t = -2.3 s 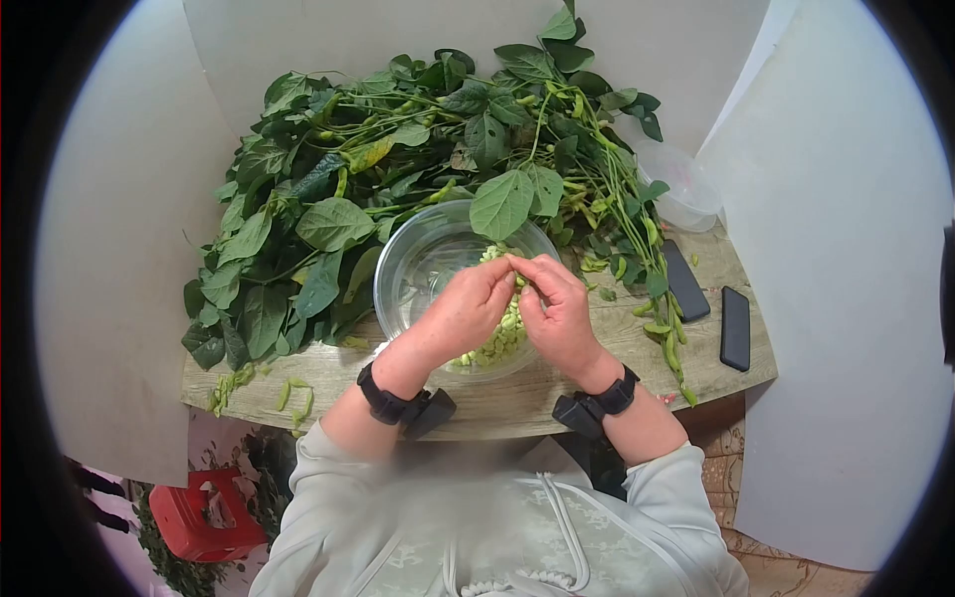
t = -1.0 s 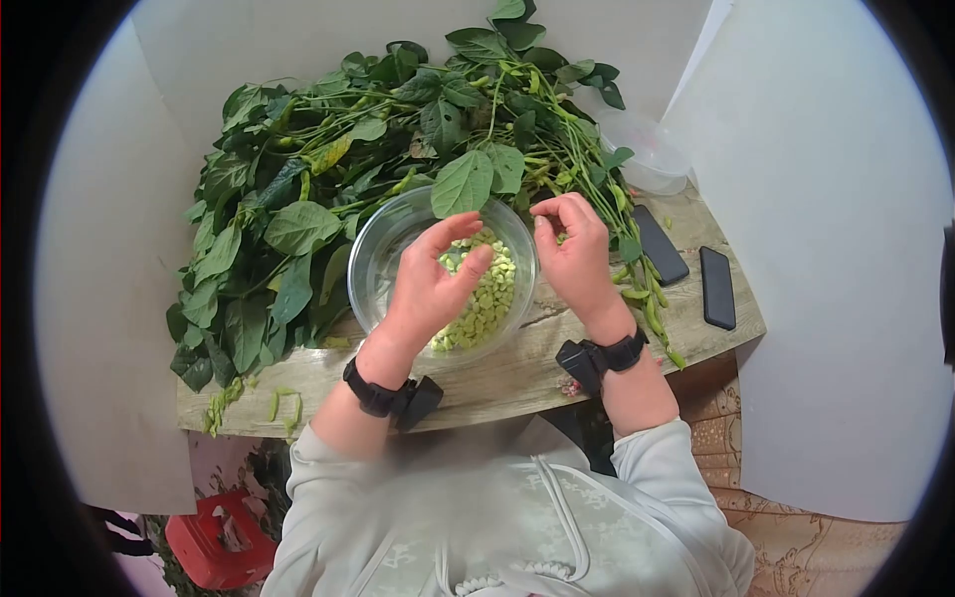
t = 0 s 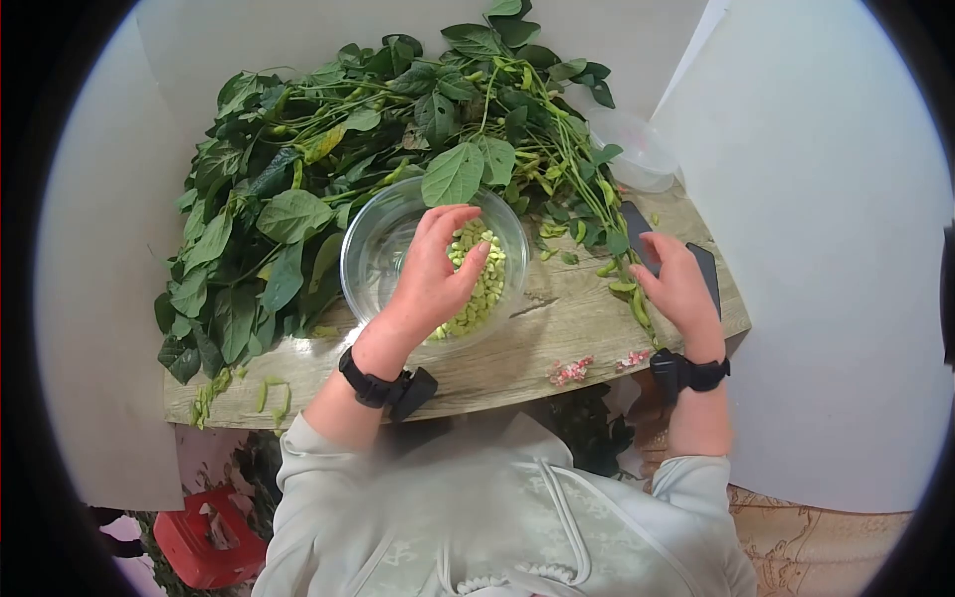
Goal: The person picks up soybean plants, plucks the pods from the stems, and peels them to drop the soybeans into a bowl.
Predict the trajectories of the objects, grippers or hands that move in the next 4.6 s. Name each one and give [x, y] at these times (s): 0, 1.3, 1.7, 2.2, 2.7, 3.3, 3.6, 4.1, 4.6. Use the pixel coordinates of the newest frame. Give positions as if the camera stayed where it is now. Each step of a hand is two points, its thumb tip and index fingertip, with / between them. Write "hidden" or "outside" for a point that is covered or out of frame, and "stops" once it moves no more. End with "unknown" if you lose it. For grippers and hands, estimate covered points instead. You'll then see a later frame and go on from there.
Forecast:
leafy soybean plant stem: [576, 152] [525, 64] [492, 100] [502, 111] [517, 102] [502, 93] [503, 89] [502, 91] [497, 105]
green soybean pod: hidden hidden hidden hidden [550, 199] [545, 196] [534, 196] [515, 197] [493, 199]
left hand: [484, 246]/[477, 212] [494, 255]/[477, 210] [519, 264]/[496, 201] [572, 323]/[567, 305] [582, 303]/[579, 270] [542, 216]/[536, 201] [554, 206]/[540, 212] [564, 208]/[565, 227] [494, 198]/[497, 211]
right hand: [637, 269]/[647, 241] [559, 169]/[564, 148] [539, 192]/[551, 166] [537, 243]/[559, 237] [559, 196]/[558, 205] [547, 197]/[554, 209] [552, 189]/[557, 205] [558, 191]/[560, 204] [545, 213]/[568, 224]

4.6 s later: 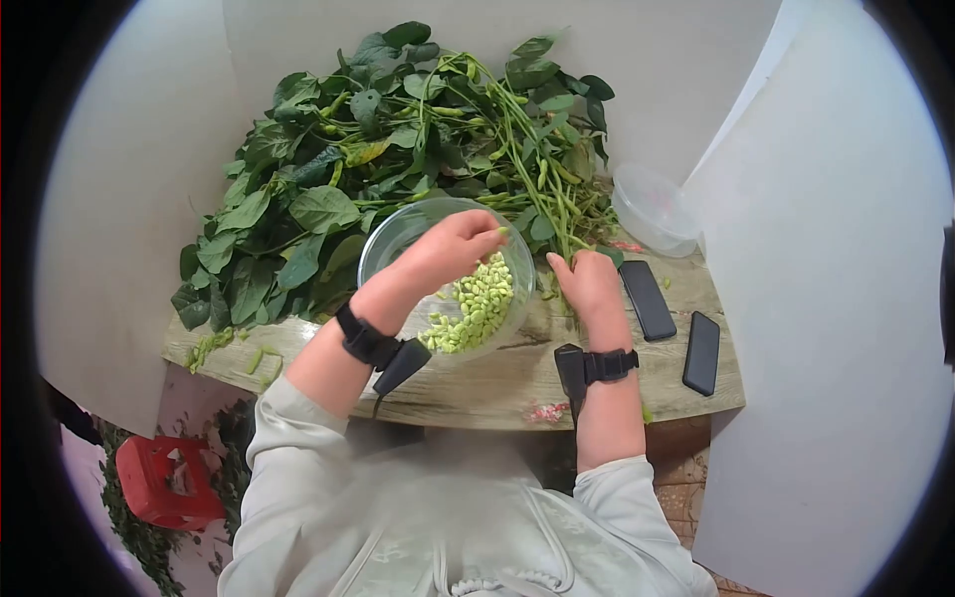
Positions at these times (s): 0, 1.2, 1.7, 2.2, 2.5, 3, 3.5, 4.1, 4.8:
green soybean pod: [503, 233] [482, 267] stops
left hand: [501, 232]/[503, 245] [480, 258]/[478, 282] [479, 259]/[466, 280] [476, 264]/[471, 273] [478, 265]/[476, 268] [477, 268]/[466, 278] [478, 262]/[474, 269] [474, 265]/[487, 254] [481, 260]/[471, 277]
right hand: [553, 257]/[574, 272] [470, 284]/[484, 278] [480, 291]/[482, 282] [486, 284]/[482, 277] [488, 285]/[484, 279] [490, 287]/[482, 278] [482, 273]/[481, 268] stops

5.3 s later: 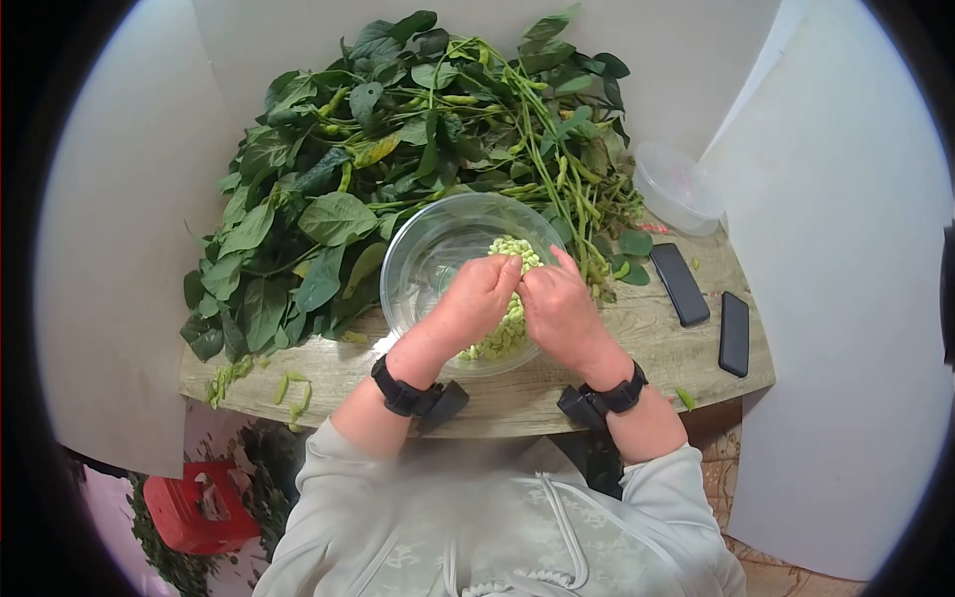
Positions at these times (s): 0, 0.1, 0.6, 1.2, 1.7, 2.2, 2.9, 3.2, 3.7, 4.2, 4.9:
left hand: [522, 256]/[512, 288] [521, 256]/[511, 286] [518, 252]/[517, 286] [522, 260]/[515, 281] [518, 254]/[529, 244] [522, 268]/[516, 269] [513, 267]/[522, 274] [518, 273]/[535, 275] [522, 279]/[533, 271] [518, 273]/[535, 273] [520, 276]/[526, 275]
right hand: [521, 289]/[528, 293] [519, 289]/[527, 296] [519, 281]/[524, 300] [531, 269]/[534, 307] [526, 270]/[524, 277] [529, 280]/[531, 266] [532, 272]/[531, 255] [524, 275]/[527, 258] [528, 277]/[535, 268] [532, 280]/[540, 275] [527, 279]/[538, 277]

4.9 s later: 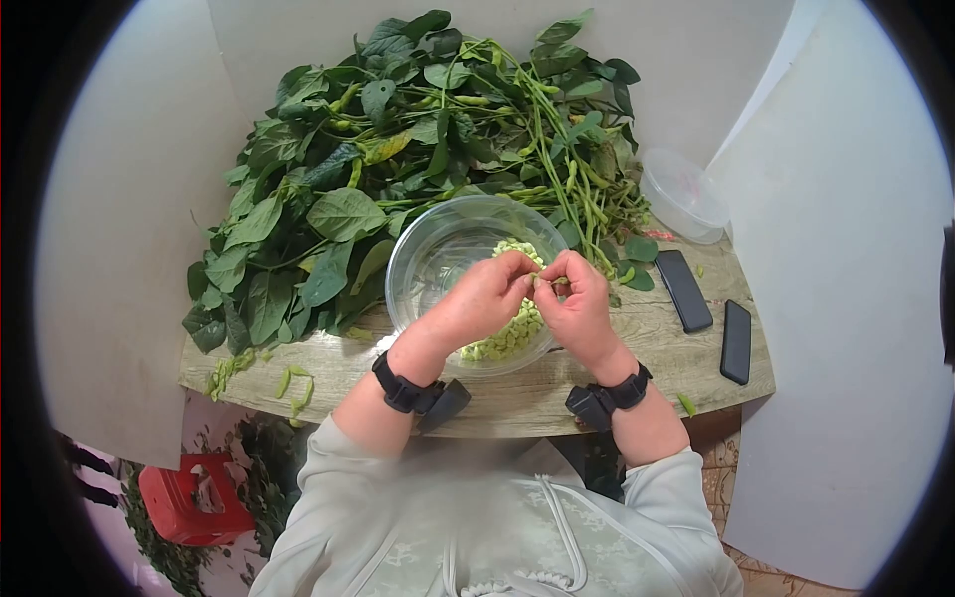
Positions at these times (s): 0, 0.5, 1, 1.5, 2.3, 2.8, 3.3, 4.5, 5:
green soybean pod: [537, 278] [537, 278] [538, 273] [543, 275] [540, 276] [599, 254] [622, 286] hidden hidden
green soybean pod: [686, 403] [686, 403] [686, 403] [686, 403] [686, 403] [686, 403] [686, 403] [686, 403] [614, 341]
left hand: [528, 277]/[534, 277] [531, 280]/[531, 278] [531, 270]/[528, 278] [533, 273]/[538, 283] [520, 279]/[526, 279] [521, 267]/[534, 262] [550, 280]/[518, 189] [481, 263]/[481, 223] [496, 283]/[492, 242]
right hand: [535, 281]/[546, 280] [536, 282]/[543, 275] [539, 281]/[542, 272] [540, 275]/[541, 272] [534, 278]/[541, 275] [607, 240]/[605, 244] [619, 274]/[619, 278] [672, 369]/[669, 374] [627, 339]/[619, 340]

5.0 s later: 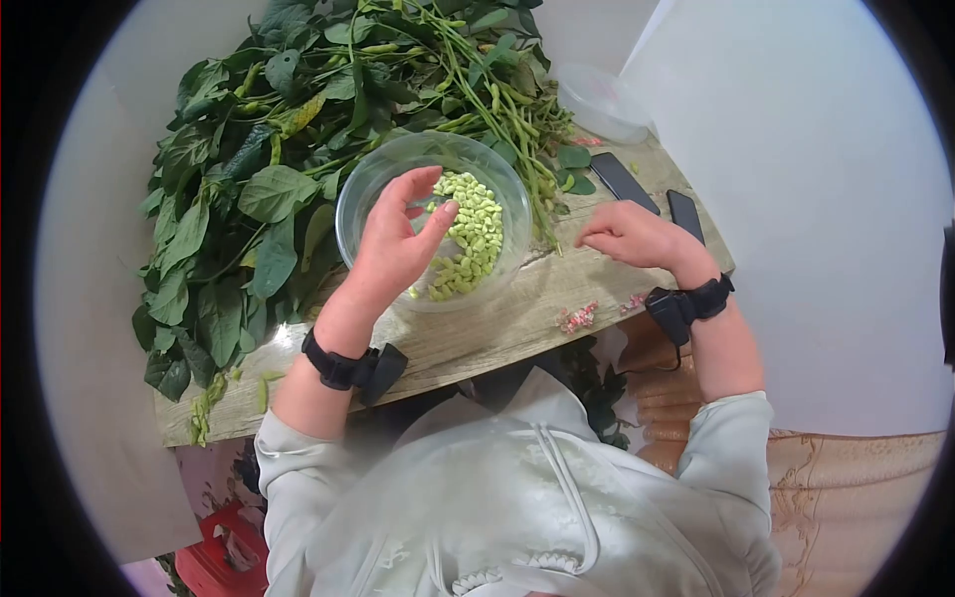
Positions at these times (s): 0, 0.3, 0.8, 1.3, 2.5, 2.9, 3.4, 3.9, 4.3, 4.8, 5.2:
green soybean pod: [580, 240] [489, 209] [439, 201] [452, 206] [443, 209] [440, 205] [436, 202] [438, 204] [437, 201] [444, 210] [509, 207]
left hand: [454, 208]/[437, 171] [441, 205]/[433, 183] [438, 204]/[441, 206] [452, 218]/[448, 223] [438, 213]/[450, 229] [433, 206]/[442, 225] [432, 202]/[435, 228] [431, 206]/[428, 228] [426, 205]/[428, 223] [439, 213]/[456, 223] [452, 219]/[470, 214]
right hand: [592, 237]/[583, 240] [505, 211]/[486, 210] [444, 193]/[421, 197] [456, 199]/[459, 204] [449, 204]/[457, 205] [446, 203]/[451, 196] [440, 219]/[438, 202] [446, 220]/[451, 210] [460, 201]/[453, 193] [447, 224]/[441, 205] [517, 203]/[511, 202]

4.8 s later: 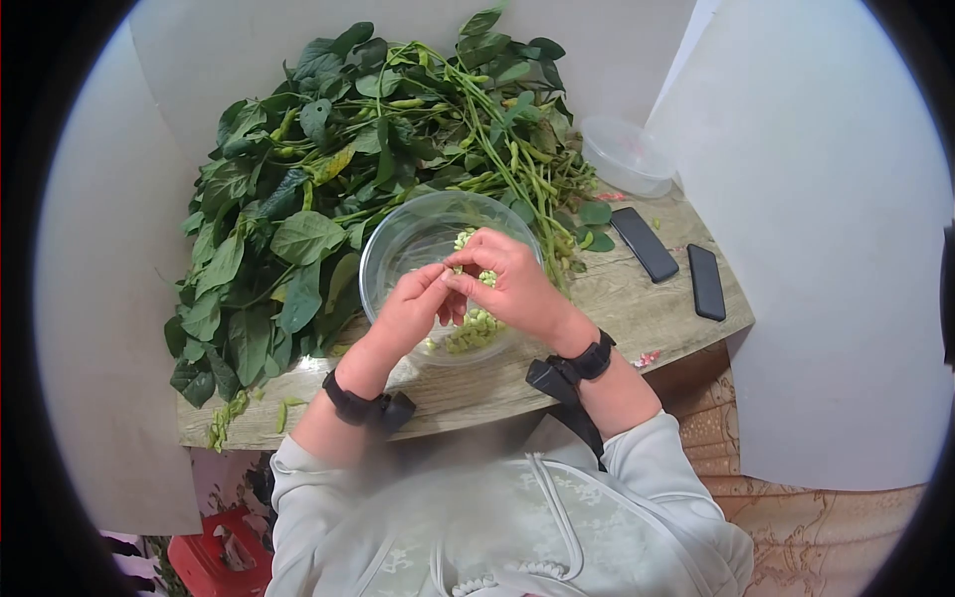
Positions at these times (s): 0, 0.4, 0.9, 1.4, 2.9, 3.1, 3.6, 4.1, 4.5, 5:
green soybean pod: [452, 272] [510, 272] hidden hidden hidden hidden hidden hidden hidden hidden
left hand: [451, 272]/[468, 281] [461, 280]/[480, 274] [469, 298]/[474, 243] [479, 306]/[476, 249] [461, 278]/[450, 278] [465, 282]/[453, 291] [460, 279]/[459, 291] [460, 283]/[453, 302] [448, 267]/[453, 269] [457, 271]/[454, 291]
right hand: [455, 285]/[451, 266] [521, 267]/[516, 266] [584, 299]/[584, 287] [550, 268]/[537, 259] [471, 279]/[468, 272] [472, 285]/[469, 276] [472, 284]/[471, 282] [480, 279]/[481, 274] [471, 278]/[468, 265] [463, 289]/[465, 276]

